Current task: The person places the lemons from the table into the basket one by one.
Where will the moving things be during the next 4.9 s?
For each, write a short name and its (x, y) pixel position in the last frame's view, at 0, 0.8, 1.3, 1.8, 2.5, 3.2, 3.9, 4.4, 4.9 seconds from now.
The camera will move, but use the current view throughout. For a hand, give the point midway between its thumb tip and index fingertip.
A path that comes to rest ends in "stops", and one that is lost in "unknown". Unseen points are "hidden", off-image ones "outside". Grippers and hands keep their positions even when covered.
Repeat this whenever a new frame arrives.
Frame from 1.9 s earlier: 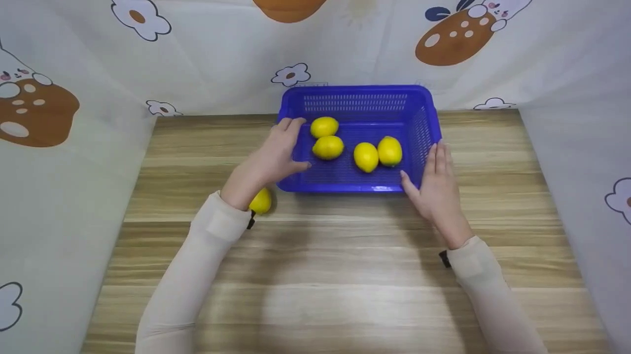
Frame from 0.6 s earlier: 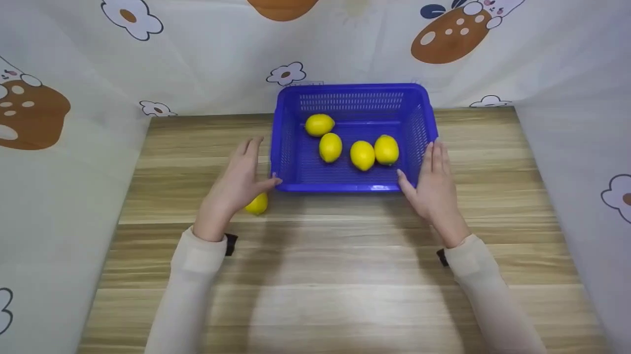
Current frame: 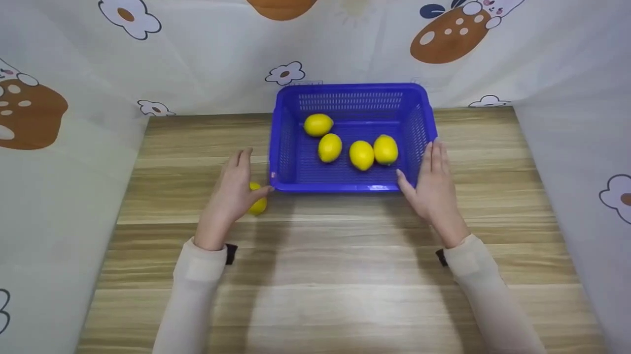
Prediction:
left hand: (257, 170) (251, 186) (252, 194) (254, 199) (256, 199) (258, 200) (252, 199) (246, 198) (245, 197)

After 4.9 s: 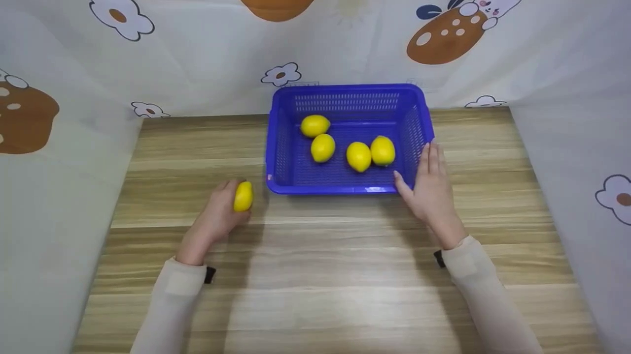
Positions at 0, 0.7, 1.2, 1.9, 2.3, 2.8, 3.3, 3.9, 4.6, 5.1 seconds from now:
yellow lemon: (243, 197) (239, 193) (241, 187) (243, 180) (245, 178) (248, 173) (254, 166) (269, 157) (284, 150) (297, 147)
left hand: (241, 199) (241, 195) (241, 190) (244, 179) (246, 178) (250, 171) (254, 162) (268, 155) (282, 148) (296, 143)

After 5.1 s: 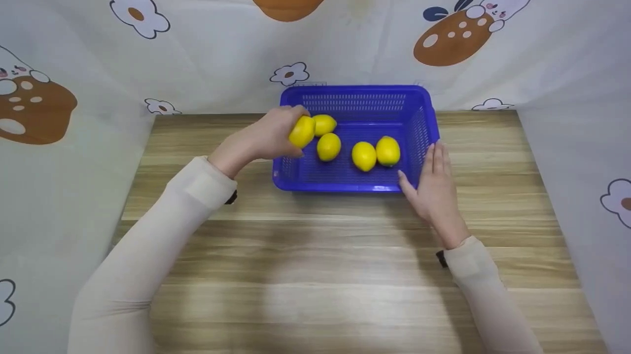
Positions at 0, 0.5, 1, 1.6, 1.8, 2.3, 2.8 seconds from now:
yellow lemon: (302, 132) (314, 129) (323, 126) (332, 157) stops
left hand: (302, 140) (313, 138) (319, 138) (323, 134) (322, 135) (321, 136) (312, 136)

